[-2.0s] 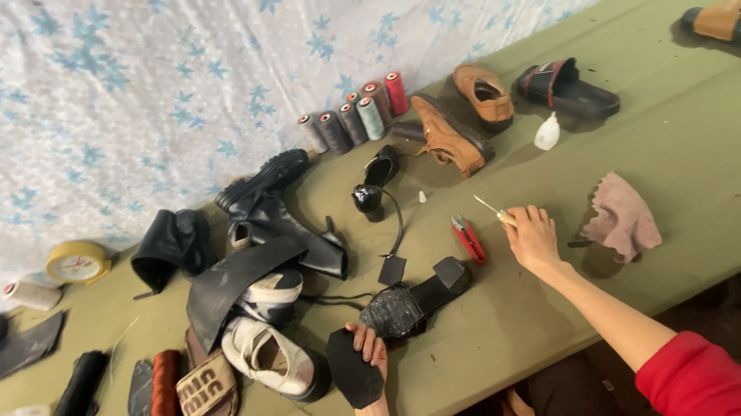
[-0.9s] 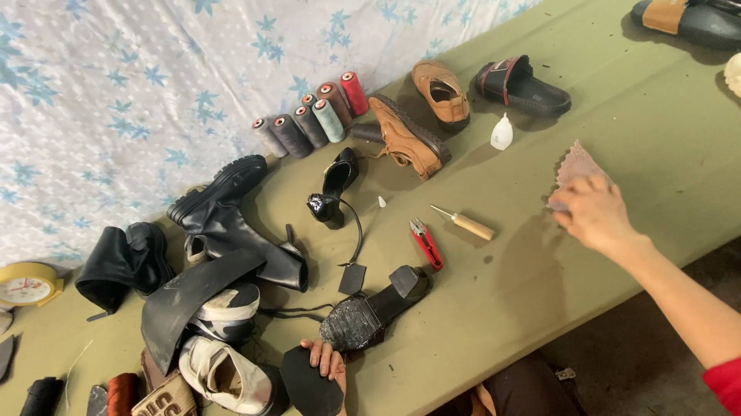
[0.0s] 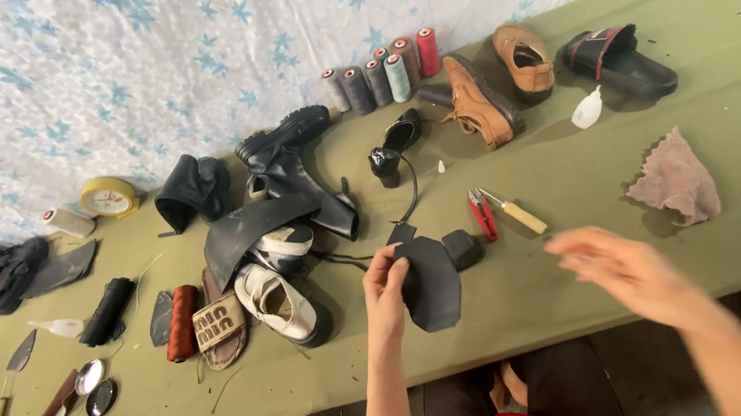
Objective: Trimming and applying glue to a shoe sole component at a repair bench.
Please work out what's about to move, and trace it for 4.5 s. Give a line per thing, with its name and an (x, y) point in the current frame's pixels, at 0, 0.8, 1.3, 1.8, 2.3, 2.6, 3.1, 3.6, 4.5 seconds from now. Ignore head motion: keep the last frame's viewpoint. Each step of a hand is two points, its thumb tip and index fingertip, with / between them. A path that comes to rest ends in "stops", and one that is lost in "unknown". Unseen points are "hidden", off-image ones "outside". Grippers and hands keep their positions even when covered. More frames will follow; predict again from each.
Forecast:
black rubber sole piece: (430, 283) (428, 244) (397, 261) (384, 263) (385, 265) (390, 265) (392, 262) (398, 261) (404, 260)
red thread snips: (483, 215) (483, 215) (483, 215) (482, 205) (446, 263) (443, 259) (444, 255) (444, 251) (453, 248)
left hand: (400, 259)/(407, 252) (423, 271)/(418, 246) (416, 253)/(409, 250) (407, 254)/(383, 254) (408, 256)/(400, 247) (413, 258)/(400, 245) (415, 258)/(411, 246) (422, 257)/(419, 248) (427, 258)/(417, 250)
right hand: (581, 267)/(554, 252) (460, 237)/(461, 232) (520, 212)/(521, 215) (479, 212)/(489, 218) (449, 263)/(433, 276) (448, 265)/(445, 284) (445, 262)/(458, 282) (446, 257)/(460, 280) (456, 252)/(469, 280)

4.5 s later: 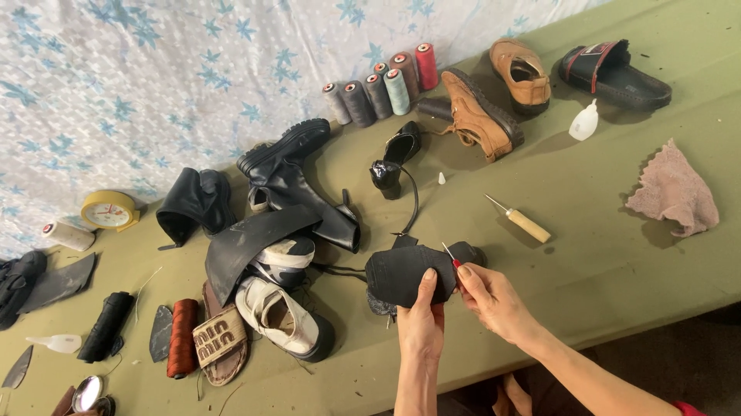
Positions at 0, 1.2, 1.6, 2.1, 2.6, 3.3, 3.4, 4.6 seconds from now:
black rubber sole piece: (408, 275) (404, 278) (399, 281) (399, 277) (401, 275) (414, 264) (420, 265) (425, 276)
red thread snips: (456, 263) (449, 268) (445, 273) (445, 270) (444, 268) (485, 246) (481, 249) (466, 273)
left hand: (430, 273)/(420, 265) (434, 275)/(429, 265) (437, 272)/(430, 268) (438, 269)/(431, 267) (437, 267)/(433, 268) (436, 263)/(418, 250) (444, 266)/(431, 248) (442, 270)/(433, 256)
right hand: (459, 267)/(473, 296) (454, 280)/(468, 299) (449, 285)/(465, 303) (448, 280)/(463, 299) (448, 276)/(464, 295) (465, 260)/(467, 258) (457, 263)/(481, 276) (473, 281)/(486, 302)

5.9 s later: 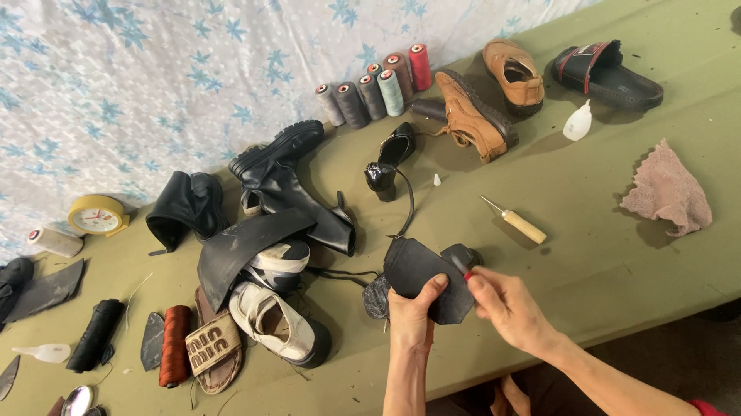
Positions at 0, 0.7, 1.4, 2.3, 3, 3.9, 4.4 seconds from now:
black rubber sole piece: (426, 281) (423, 274) (452, 267) (498, 239) (473, 205) (421, 244) (419, 244)
red thread snips: (465, 274) (627, 189) (615, 211) stops
black block-heel sandal: (377, 299) (377, 299) (377, 299) (418, 279) (422, 246) (440, 258) (437, 253)
left hand: (443, 277)/(435, 267) (410, 278)/(411, 276) (380, 273)/(401, 273) (395, 318)/(357, 268) (374, 260)/(366, 243) (378, 247)/(385, 221) (376, 249)/(384, 223)
right hand: (476, 276)/(489, 301) (619, 185)/(639, 171) (460, 281)/(456, 287) (502, 246)/(488, 240) (483, 223)/(485, 201) (440, 242)/(438, 241) (438, 243)/(435, 239)

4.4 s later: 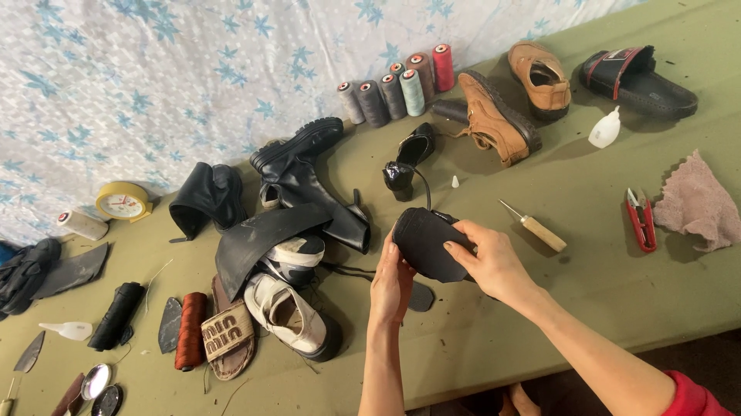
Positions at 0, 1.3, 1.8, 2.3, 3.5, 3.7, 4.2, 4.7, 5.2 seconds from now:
black rubber sole piece: (433, 244) (442, 271) (439, 275) (438, 280) (443, 279) (443, 281) (440, 281) (436, 282) (431, 281)
black block-heel sandal: (452, 254) (477, 303) (471, 313) (469, 313) (474, 314) (475, 314) (472, 313) stops
left hand: (390, 246)/(399, 221) (412, 266)/(406, 243) (405, 257)/(405, 239) (405, 260)/(405, 242) (437, 259)/(426, 245) (440, 262)/(430, 253) (439, 264)/(429, 258) (428, 257)/(426, 258) (415, 250)/(415, 254)
right hand: (452, 244)/(450, 240) (453, 263)/(471, 258) (451, 273)/(459, 268) (462, 271)/(450, 268) (470, 271)/(460, 269) (467, 274)/(458, 268) (461, 291)/(455, 270) (458, 294)/(454, 268) (460, 296)/(454, 259)

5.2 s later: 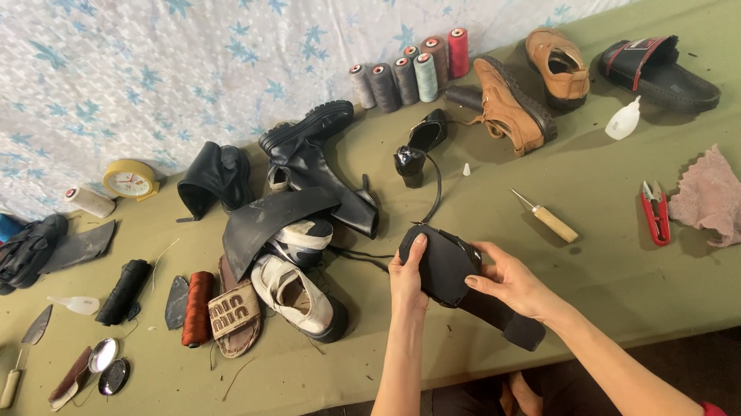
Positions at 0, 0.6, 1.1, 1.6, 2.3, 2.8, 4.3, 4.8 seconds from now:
black rubber sole piece: (440, 266) (449, 250) (462, 253) (464, 255) (469, 262) (470, 271) (475, 237) (464, 240)
black block-heel sandal: (477, 295) (482, 286) (491, 294) (492, 298) (488, 292) (490, 297) (489, 283) (479, 282)
left hand: (425, 234)/(426, 238) (440, 219)/(437, 224) (459, 219)/(456, 226) (460, 220)/(457, 229) (472, 239)/(467, 238) (469, 253)/(469, 253) (454, 227)/(451, 226) (445, 239)/(435, 246)
right hand: (470, 282)/(464, 245) (474, 260)/(487, 215) (461, 268)/(470, 225) (461, 273)/(469, 235) (465, 285)/(472, 236) (463, 296)/(471, 249) (484, 224)/(486, 239) (481, 211)/(482, 231)

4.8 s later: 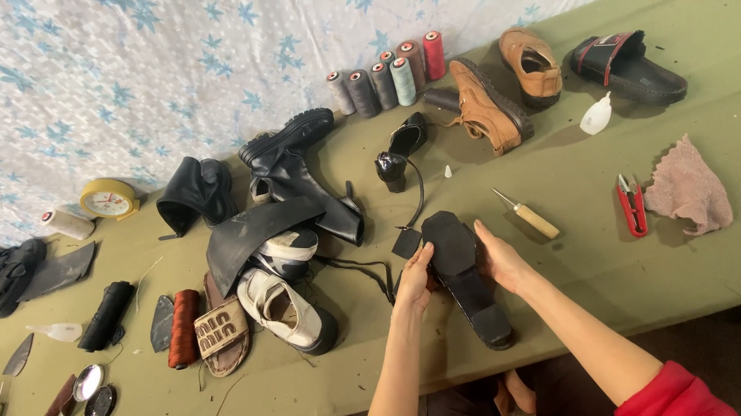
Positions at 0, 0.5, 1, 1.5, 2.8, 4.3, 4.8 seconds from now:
left hand: (431, 243)/(422, 249) (427, 243)/(422, 248) (426, 244)/(418, 246) (420, 249)/(415, 246) (430, 241)/(440, 248) (432, 242)/(425, 257) (436, 240)/(444, 244)
right hand: (463, 215)/(466, 233) (451, 269)/(454, 235) (456, 266)/(455, 212) (463, 274)/(459, 215) (459, 279)/(470, 225) (471, 261)/(466, 225) (465, 271)/(466, 226)

